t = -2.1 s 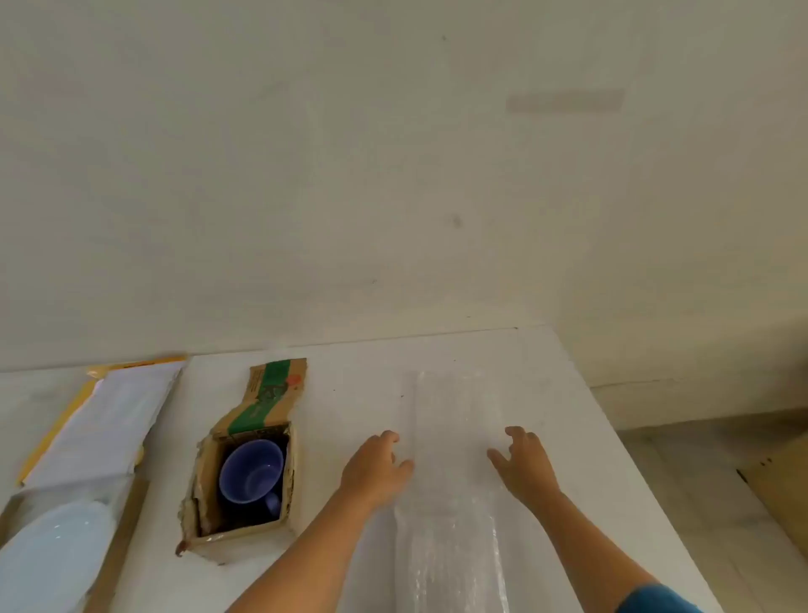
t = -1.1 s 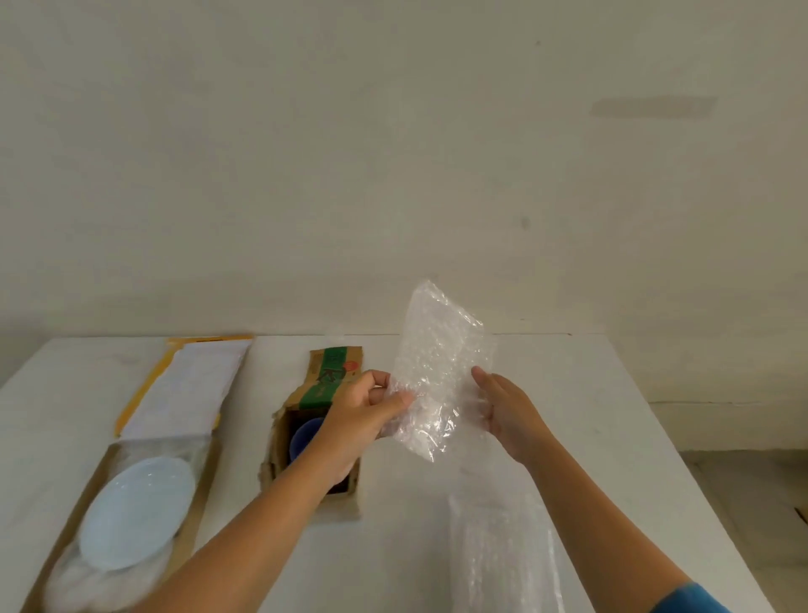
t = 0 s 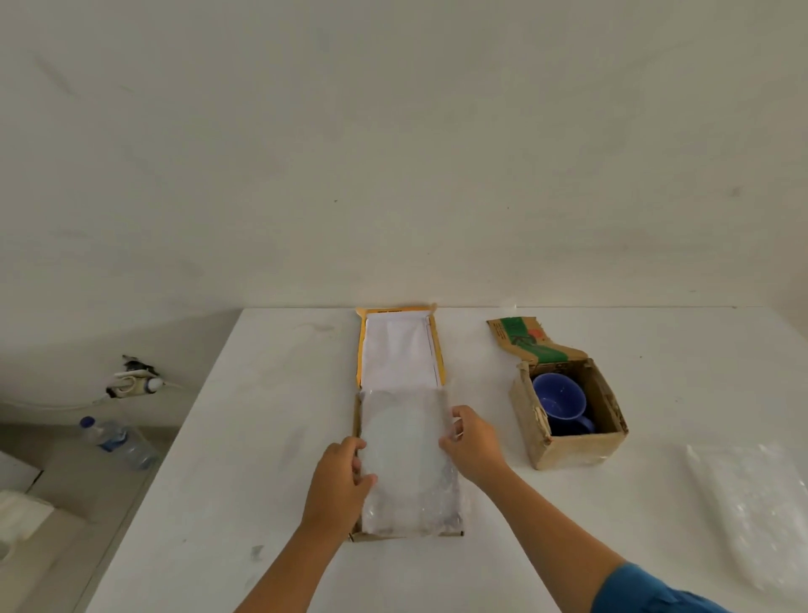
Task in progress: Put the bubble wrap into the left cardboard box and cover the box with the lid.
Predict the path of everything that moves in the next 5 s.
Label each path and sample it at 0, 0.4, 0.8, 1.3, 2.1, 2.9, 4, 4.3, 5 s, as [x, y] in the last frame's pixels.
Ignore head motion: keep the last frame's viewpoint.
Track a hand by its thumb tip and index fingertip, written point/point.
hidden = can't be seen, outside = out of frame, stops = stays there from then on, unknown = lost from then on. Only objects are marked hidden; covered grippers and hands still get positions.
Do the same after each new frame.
flat brown cardboard box: [408, 465] [408, 465] [408, 465] [408, 465] [408, 465] [405, 443] [406, 474] stops
left hand: [374, 473]/[367, 444] [388, 461]/[374, 424] [395, 487]/[376, 415] [386, 506]/[375, 418] [386, 509]/[365, 429] [367, 346]/[373, 370] [365, 480]/[355, 453] [367, 495]/[354, 459] [364, 528]/[354, 486]
right hand: [444, 436]/[447, 418] [411, 463]/[422, 400] [412, 494]/[427, 407] [431, 511]/[422, 420] [391, 417]/[376, 396] [436, 360]/[435, 367] [442, 474]/[454, 444] [443, 486]/[457, 453] [445, 505]/[455, 481]

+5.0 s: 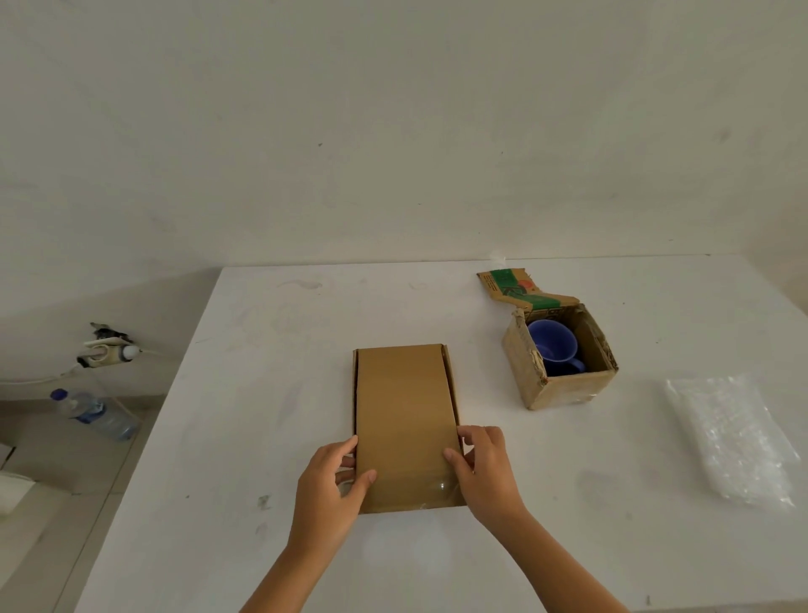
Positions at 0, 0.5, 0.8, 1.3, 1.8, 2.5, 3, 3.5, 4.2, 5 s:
flat brown cardboard box: [407, 426] [407, 420] [402, 412] [402, 414] [402, 413] [401, 410] stops
left hand: [372, 472]/[359, 435] [371, 498]/[347, 474] [366, 479]/[351, 464] [358, 481]/[366, 486] [359, 492]/[356, 485] [364, 492]/[355, 426] [363, 479]/[360, 427] [368, 473]/[368, 421] stops
right hand: [448, 446]/[456, 425] [433, 474]/[456, 413] [429, 458]/[447, 402] [429, 460]/[447, 404] [431, 462]/[447, 404] [434, 461]/[444, 406] [445, 462]/[445, 411] [480, 468]/[494, 457] [466, 462]/[472, 438] [461, 481]/[459, 472]

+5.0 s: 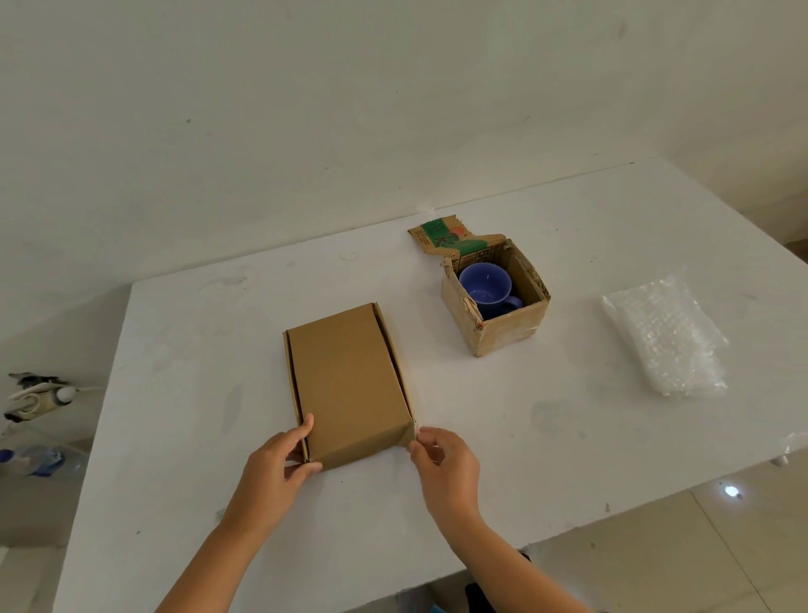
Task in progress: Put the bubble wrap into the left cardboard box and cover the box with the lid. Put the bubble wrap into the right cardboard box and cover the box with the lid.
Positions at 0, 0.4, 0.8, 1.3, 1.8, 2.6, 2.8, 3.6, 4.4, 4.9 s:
folded bubble wrap sheet: [667, 334] [667, 334] [667, 334] [667, 334] [667, 334] [667, 334] [667, 334] [667, 334] [667, 334] [653, 287]
left hand: [320, 465]/[314, 413] [320, 465]/[313, 412] [320, 465]/[313, 413] [319, 465]/[313, 412] [320, 466]/[314, 412] [320, 463]/[314, 410] [321, 460]/[315, 408] [328, 442]/[312, 402] [634, 328]/[603, 318] [636, 271]/[625, 268]
right hand: [416, 444]/[413, 436] [415, 445]/[411, 445] [414, 444]/[411, 452] [414, 440]/[416, 421] [413, 441]/[409, 432] [422, 434]/[424, 402] [416, 423]/[406, 384] [419, 395]/[407, 370] [677, 301]/[683, 288] [665, 243]/[660, 247]

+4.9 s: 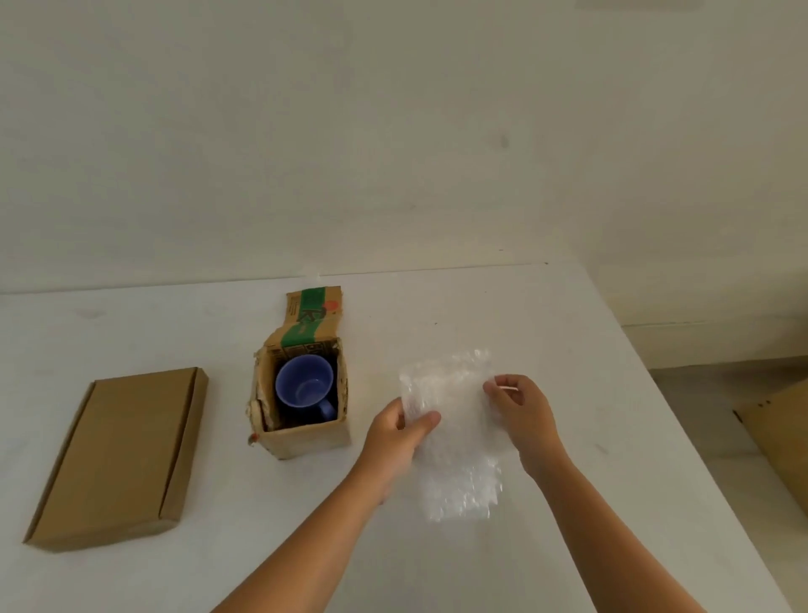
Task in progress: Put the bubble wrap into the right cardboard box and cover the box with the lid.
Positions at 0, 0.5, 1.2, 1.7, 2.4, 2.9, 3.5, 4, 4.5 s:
folded bubble wrap sheet: [452, 432] [299, 373] [298, 393] [292, 402] [303, 401] [302, 400] [293, 380] stops
left hand: [437, 410]/[434, 402] [278, 352]/[239, 331] [278, 380]/[276, 356] [263, 386]/[261, 362] [257, 405]/[254, 377] stops
right hand: [490, 380]/[491, 381] [333, 340]/[354, 321] [323, 363]/[332, 355] [294, 380]/[294, 349] [288, 403]/[279, 358] [274, 432]/[270, 377] [273, 457]/[267, 424] [299, 457]/[296, 423] [275, 450]/[301, 398]

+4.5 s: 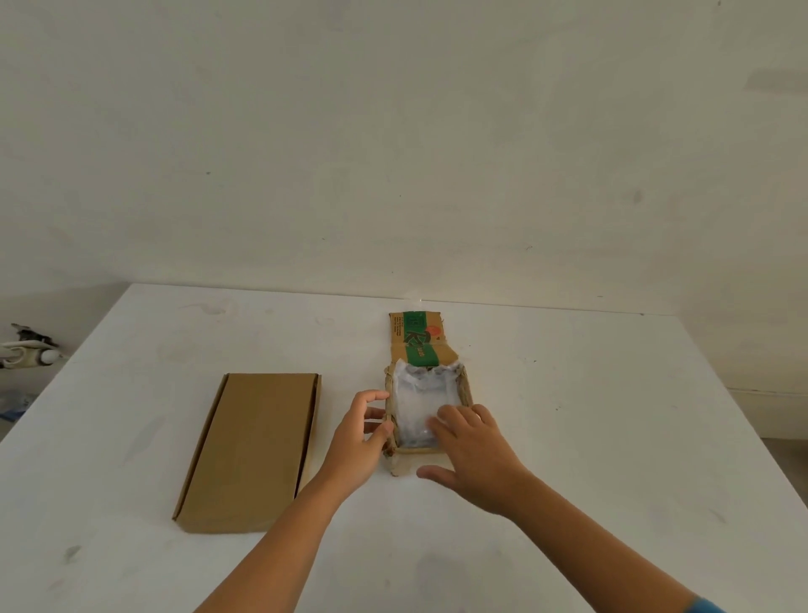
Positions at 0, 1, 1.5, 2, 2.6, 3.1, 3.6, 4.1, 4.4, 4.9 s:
folded bubble wrap sheet: [424, 402] [443, 416] [440, 412] [439, 411] [431, 411] [427, 407] hidden hidden hidden hidden
small worn cardboard box with green-striped lid: [428, 417] [428, 417] [428, 417] [428, 417] [428, 417] [426, 408] [432, 429] [427, 441] [424, 441] [427, 387]
left hand: [391, 418]/[392, 393] [447, 396]/[462, 361] [460, 412]/[462, 360] [446, 412]/[448, 359] [435, 381]/[433, 356] [387, 305]/[401, 327] [398, 377]/[412, 386] [404, 446]/[396, 451] [400, 449]/[387, 457] [401, 368]/[393, 384]
right hand: [415, 466]/[428, 418] [472, 399]/[474, 372] [470, 401]/[464, 385] [469, 402]/[464, 384] [463, 390]/[463, 377] [466, 323]/[451, 332] [471, 386]/[461, 387] [457, 454]/[467, 454] [451, 457]/[463, 457] [451, 376]/[461, 391]

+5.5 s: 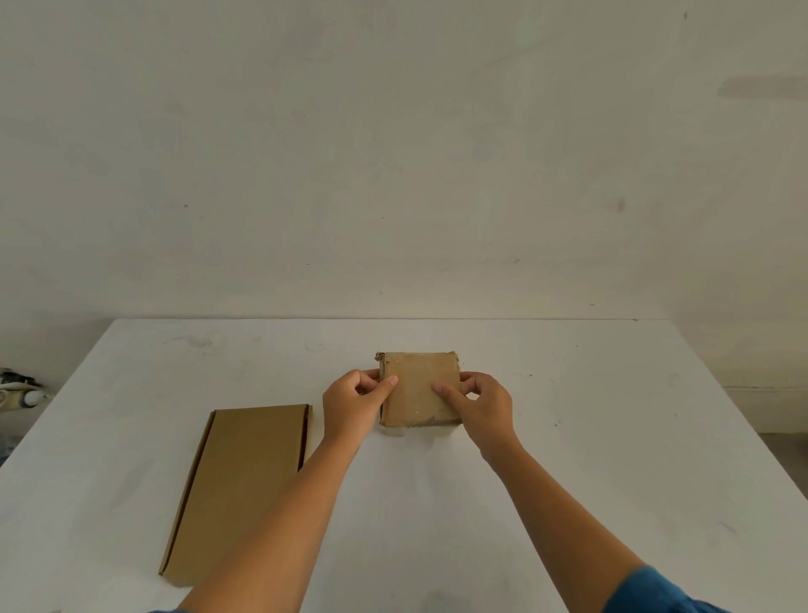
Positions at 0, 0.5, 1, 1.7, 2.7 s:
small worn cardboard box with green-striped lid: [419, 392] [419, 388] [420, 383] [418, 386] [420, 462]
left hand: [393, 378]/[380, 394] [394, 366]/[373, 348] [395, 359]/[383, 341] [395, 361]/[383, 349] [390, 504]/[382, 460]
right hand: [436, 383]/[458, 397] [411, 403]/[452, 359] [414, 400]/[454, 353] [407, 411]/[452, 363] [447, 506]/[444, 462]

